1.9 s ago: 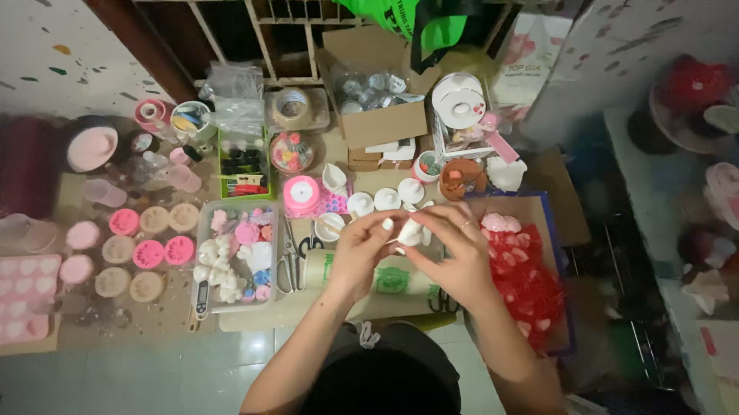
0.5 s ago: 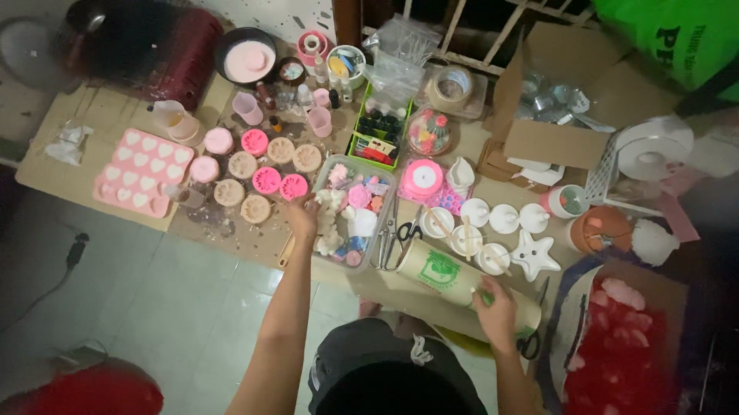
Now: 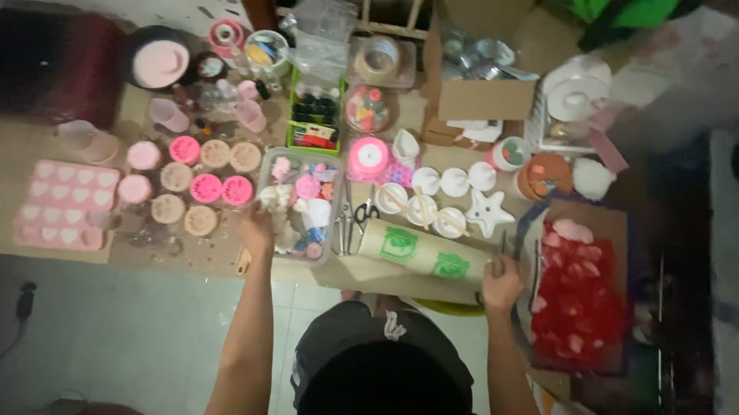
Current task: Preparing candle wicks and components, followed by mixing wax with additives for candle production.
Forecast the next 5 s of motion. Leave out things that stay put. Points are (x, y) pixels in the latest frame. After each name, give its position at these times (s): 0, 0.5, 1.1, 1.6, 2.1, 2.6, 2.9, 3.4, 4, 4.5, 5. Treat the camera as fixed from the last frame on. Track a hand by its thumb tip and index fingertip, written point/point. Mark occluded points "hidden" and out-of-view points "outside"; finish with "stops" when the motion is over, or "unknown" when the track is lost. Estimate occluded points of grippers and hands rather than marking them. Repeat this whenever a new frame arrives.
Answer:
white wax piece: hidden hidden hidden hidden hidden (301, 201) (301, 195) (393, 216) (508, 250) (466, 257) (463, 262)
long black-handled scissors: (502, 258) (506, 274) stops
left hand: (265, 213)/(257, 204) (365, 237)/(358, 226) (383, 257)/(369, 231) (441, 262)/(441, 257) (419, 236)/(418, 227) (425, 234)/(424, 227) (439, 240)/(437, 234) (448, 264)/(450, 250) (461, 272)/(460, 274) (467, 248)/(468, 242) (466, 243)/(469, 239)
right hand: (492, 264)/(501, 256) (491, 272)/(489, 268) (466, 270)/(465, 262) (461, 257)/(461, 248) (311, 214)/(313, 205) (301, 211)/(305, 195) (299, 202)/(305, 189) (390, 230)/(395, 200) (510, 255)/(511, 239) (473, 257)/(466, 250) (480, 257)/(464, 253)

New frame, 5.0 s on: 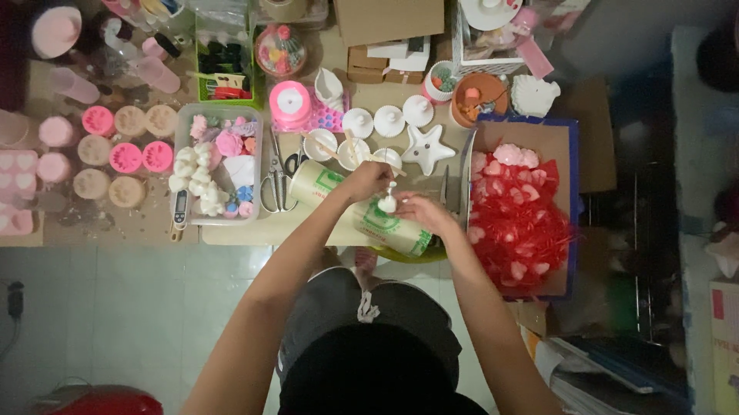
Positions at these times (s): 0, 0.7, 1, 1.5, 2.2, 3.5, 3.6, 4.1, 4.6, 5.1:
white wax piece: (388, 204) (389, 204) (390, 205) (386, 206) (386, 204) (387, 199) (386, 199) (396, 176) (382, 164) (338, 159)
long black-handled scissors: (445, 202) (445, 202) (445, 202) (444, 213) (417, 309) (398, 259) (397, 259) (395, 249) (427, 253) (417, 217)
left hand: (386, 183)/(390, 179) (387, 189)/(389, 182) (387, 207)/(392, 197) (388, 204)/(392, 198) (388, 199)/(392, 196) (386, 198)/(393, 195) (385, 195)/(392, 191) (391, 178)/(400, 171) (364, 155)/(377, 145) (315, 153)/(329, 133)
right hand: (406, 197)/(393, 195) (389, 210)/(388, 201) (388, 213)/(391, 205) (443, 239)/(448, 226) (415, 324)/(410, 321) (398, 280)/(413, 278) (394, 281)/(413, 272) (388, 259)/(395, 258) (415, 264)/(424, 269) (421, 233)/(426, 226)

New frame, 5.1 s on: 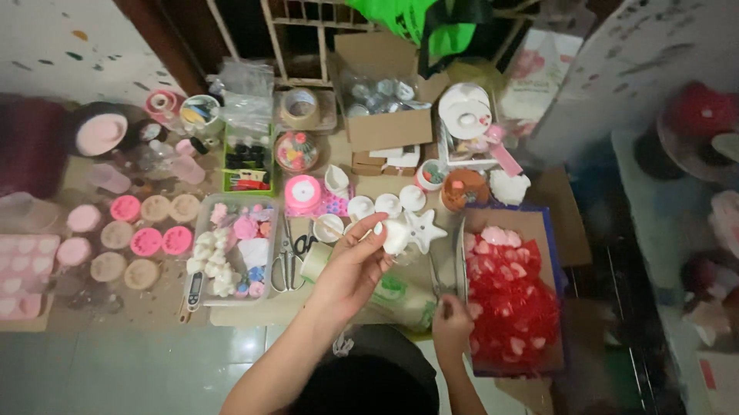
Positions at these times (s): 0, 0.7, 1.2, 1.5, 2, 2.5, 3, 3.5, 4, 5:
white wax piece: (395, 236) (354, 234) (341, 266) (332, 287) (338, 251) (349, 263) (342, 267) (321, 245) (327, 256) (327, 234)
long black-handled scissors: (436, 288) (422, 297) (400, 310) stops
left hand: (380, 232)/(385, 217) (335, 228)/(349, 216) (332, 253)/(351, 241) (330, 275)/(350, 269) (321, 250)/(331, 233) (335, 270)/(331, 242) (334, 278)/(337, 255) (319, 253)/(303, 211) (319, 261)/(315, 225) (329, 251)/(330, 231)
right hand: (442, 303)/(445, 296) (361, 244)/(368, 236) (353, 251)/(372, 240) (348, 274)/(361, 255) (371, 248)/(363, 240) (359, 248)/(349, 244) (385, 255)/(375, 241) (350, 245)/(343, 231) (353, 235)/(350, 226) (346, 247)/(344, 225)

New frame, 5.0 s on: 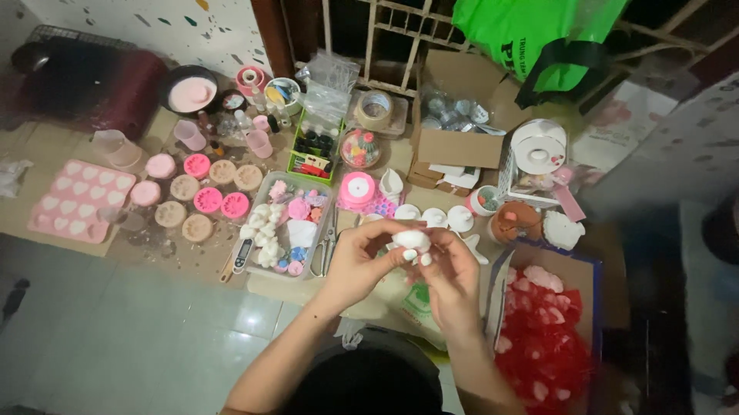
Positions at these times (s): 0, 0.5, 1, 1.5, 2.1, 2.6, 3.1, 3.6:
white wax piece: (411, 241) (403, 251) (399, 256) (392, 248) (382, 258) hidden hidden hidden
plastic wrap roll with green print: (410, 297) (410, 297) (410, 297) (410, 297) (410, 297) (365, 274) (332, 299) (296, 363)
left hand: (412, 258)/(417, 239) (398, 256)/(407, 240) (394, 263)/(401, 248) (389, 259)/(380, 222) (380, 270)/(382, 256) (272, 255)/(263, 251) (247, 242)/(238, 234) (254, 319)/(248, 305)
right hand: (426, 258)/(424, 236) (417, 259)/(425, 249) (428, 236)/(434, 237) (395, 240)/(390, 233) (408, 290)/(406, 285) (443, 307)/(455, 303) (446, 334)/(447, 331) (373, 380)/(383, 378)

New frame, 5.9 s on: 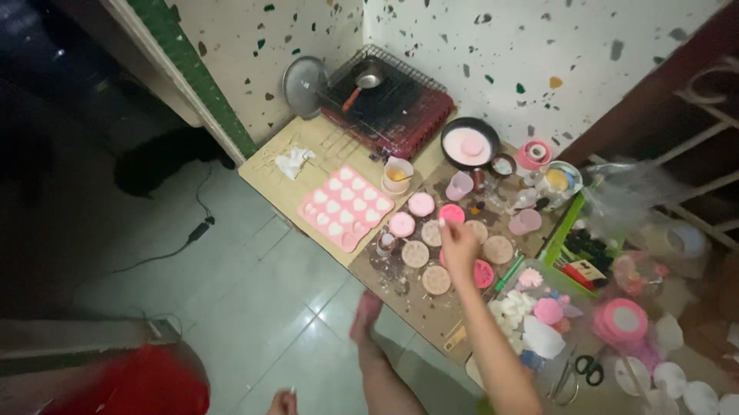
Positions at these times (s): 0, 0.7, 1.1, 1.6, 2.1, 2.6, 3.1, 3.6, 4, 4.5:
small clear bottle: (387, 246) (392, 283) (389, 290) (356, 250) (348, 215) (378, 225) (379, 261) (377, 269) (365, 232) (354, 213)
small translucent bottle cap: (387, 239) (390, 263) (390, 268) (357, 221) (351, 182) (389, 190) (398, 230) (398, 249) hidden hidden
small metal spoon: (403, 178) (403, 198) (396, 190) (397, 195) (398, 203) (406, 203) stops
right hand: (443, 228)/(444, 229) (417, 206)/(419, 203) (402, 198)/(400, 195) (396, 200)/(397, 200) (401, 202)/(403, 202) (394, 201)/(400, 218) (390, 260)/(406, 242) (396, 273)/(401, 262) (411, 322)/(420, 318) (408, 222)/(416, 215)

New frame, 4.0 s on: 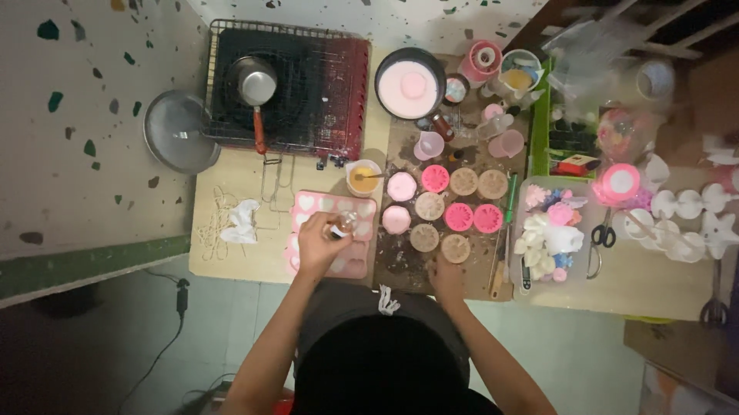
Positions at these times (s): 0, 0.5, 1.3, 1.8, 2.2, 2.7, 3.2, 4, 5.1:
small clear bottle: (343, 225) (314, 213) (315, 195) (323, 191) (321, 193) (321, 195) (332, 186) (327, 184) (313, 187)
small metal spoon: (371, 176) (365, 175) (367, 204) (368, 179) (367, 189) (377, 173) (368, 175) (352, 160) (352, 160)
left hand: (350, 236)/(339, 224) (327, 220)/(312, 210) (325, 203)/(311, 190) (330, 202)/(316, 189) (328, 203)/(317, 191) (327, 205)/(320, 192) (336, 197)/(328, 182) (337, 194)/(322, 183) (325, 196)/(309, 186)
right hand: (431, 264)/(435, 255) (377, 182)/(380, 168) (383, 229)/(371, 217) (385, 189)/(380, 178) (389, 202)/(381, 194) (409, 165)/(400, 164) (390, 177)/(388, 163) (624, 82)/(622, 93) (631, 76)/(626, 75)

